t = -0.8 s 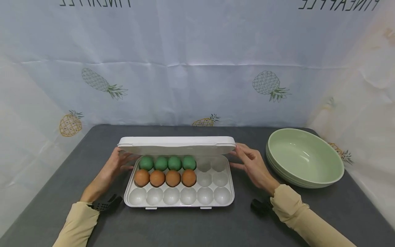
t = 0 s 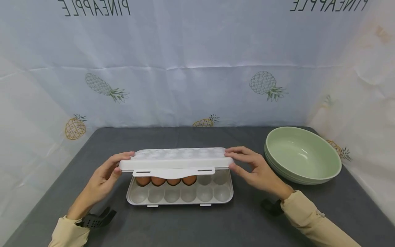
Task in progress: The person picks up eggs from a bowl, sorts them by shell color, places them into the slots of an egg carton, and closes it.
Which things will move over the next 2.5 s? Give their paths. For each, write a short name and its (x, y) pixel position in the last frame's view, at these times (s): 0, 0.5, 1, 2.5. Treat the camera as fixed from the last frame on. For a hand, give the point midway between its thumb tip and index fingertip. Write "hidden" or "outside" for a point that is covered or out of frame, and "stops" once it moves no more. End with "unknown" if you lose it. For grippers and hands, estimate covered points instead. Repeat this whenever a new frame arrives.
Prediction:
white plastic egg carton lid: (178, 158) (179, 171) (180, 176) (180, 176)
left hand: (125, 163) (130, 189) (140, 201) (160, 196)
right hand: (228, 162) (226, 188) (221, 201) (192, 195)

